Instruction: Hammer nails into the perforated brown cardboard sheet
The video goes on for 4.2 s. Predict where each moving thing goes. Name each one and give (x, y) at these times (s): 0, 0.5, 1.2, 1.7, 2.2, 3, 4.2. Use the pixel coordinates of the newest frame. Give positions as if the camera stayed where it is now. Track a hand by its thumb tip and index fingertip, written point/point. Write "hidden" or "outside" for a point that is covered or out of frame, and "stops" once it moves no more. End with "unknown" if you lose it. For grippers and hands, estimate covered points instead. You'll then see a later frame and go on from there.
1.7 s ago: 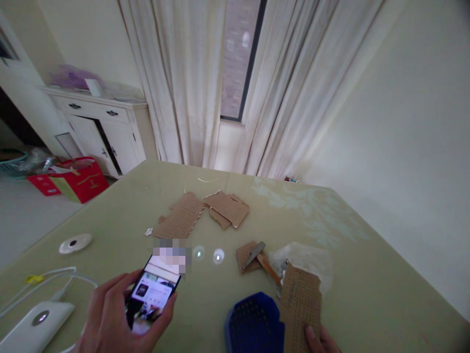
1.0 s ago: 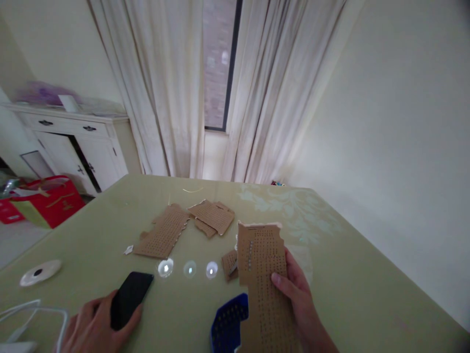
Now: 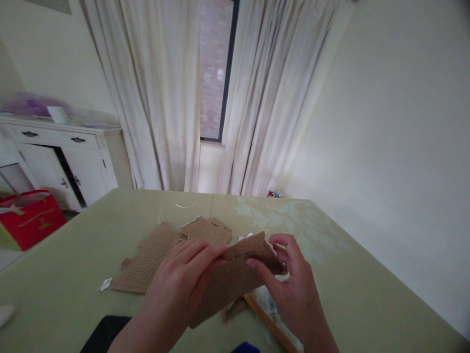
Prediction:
notched perforated cardboard strip: (229, 277) (234, 272) (219, 311) (231, 310) (202, 297) (239, 260) (224, 275)
small bunch of metal nails: (240, 254) (252, 248) (240, 257) (243, 259) (248, 254) (254, 247) hidden
left hand: (218, 259)/(230, 255) (207, 258)/(220, 252) (224, 272)/(233, 272) (221, 271)/(234, 276) (220, 261)/(228, 252) (225, 301)/(244, 275) unknown
right hand: (249, 261)/(257, 249) (244, 275)/(243, 270) (245, 280)/(249, 257) (246, 284)/(245, 264) (248, 264)/(252, 253) (248, 267)/(245, 265) (258, 253)/(257, 251)

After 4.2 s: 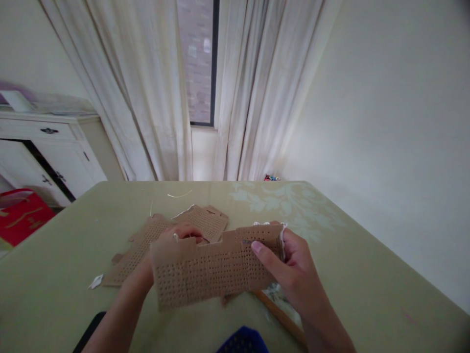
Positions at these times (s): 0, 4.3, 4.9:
notched perforated cardboard strip: (217, 267) (214, 266) (225, 245)
right hand: (253, 241)/(253, 238) (273, 234)/(270, 224) (240, 262)/(241, 264)

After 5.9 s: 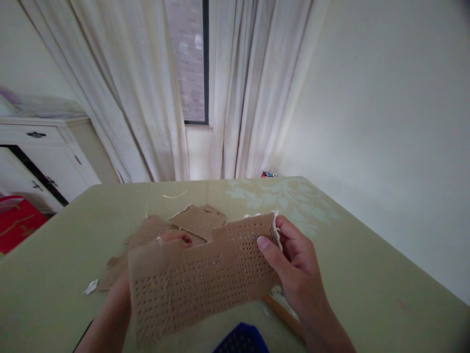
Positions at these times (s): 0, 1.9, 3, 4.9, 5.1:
notched perforated cardboard strip: (204, 275) (235, 236) outside outside outside
right hand: (258, 235)/(256, 236) (266, 231)/(267, 213) (306, 314)/(295, 295) (302, 325)/(296, 308) (302, 326)/(299, 309)

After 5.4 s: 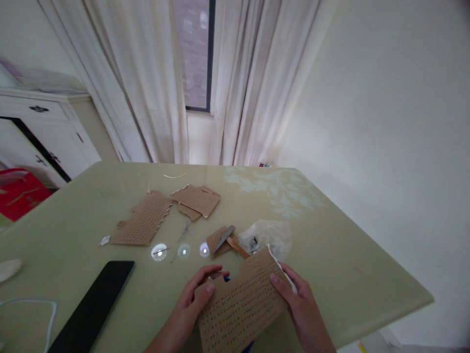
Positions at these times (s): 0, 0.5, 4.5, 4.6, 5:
notched perforated cardboard strip: (241, 306) (247, 311) (201, 200) stops
tabbed perforated cardboard sheet: (142, 221) (142, 221) (234, 312) (235, 311) (238, 311)
left hand: (210, 277)/(220, 269) (206, 291)/(212, 272) (197, 306)/(193, 279) (197, 307)/(192, 280) (196, 302)/(194, 280)
right hand: (273, 273)/(271, 263) (270, 298)/(269, 288) (261, 293)/(252, 284) (270, 285)/(255, 285) (292, 280)/(272, 280)

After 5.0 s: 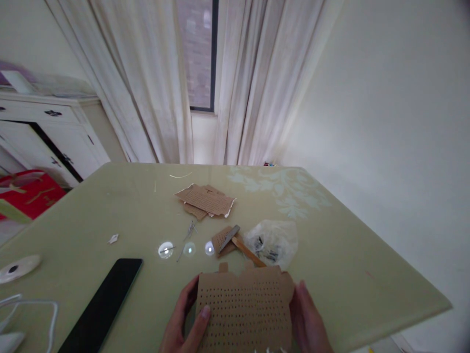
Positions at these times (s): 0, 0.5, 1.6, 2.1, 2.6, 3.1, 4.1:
tabbed perforated cardboard sheet: (244, 311) (241, 312) (207, 320) (203, 320) (211, 319) (219, 319) (241, 303)
left hand: (202, 301)/(199, 279) (178, 279)/(183, 263) (167, 296)/(170, 277) (176, 284)/(177, 271) unknown
right hand: (298, 282)/(278, 281) (302, 266)/(282, 268) (243, 286)/(245, 272) (239, 281)/(242, 272) unknown

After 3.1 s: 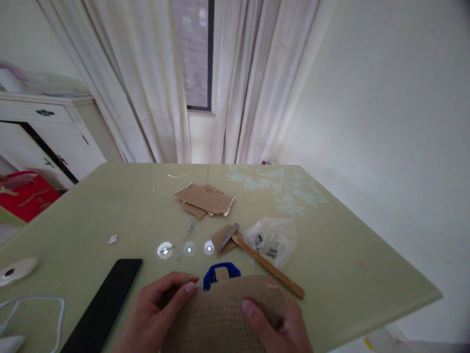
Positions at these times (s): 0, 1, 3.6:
tabbed perforated cardboard sheet: (220, 316) (242, 300) (246, 313)
left hand: (194, 283)/(195, 282) (207, 290)/(199, 262) unknown

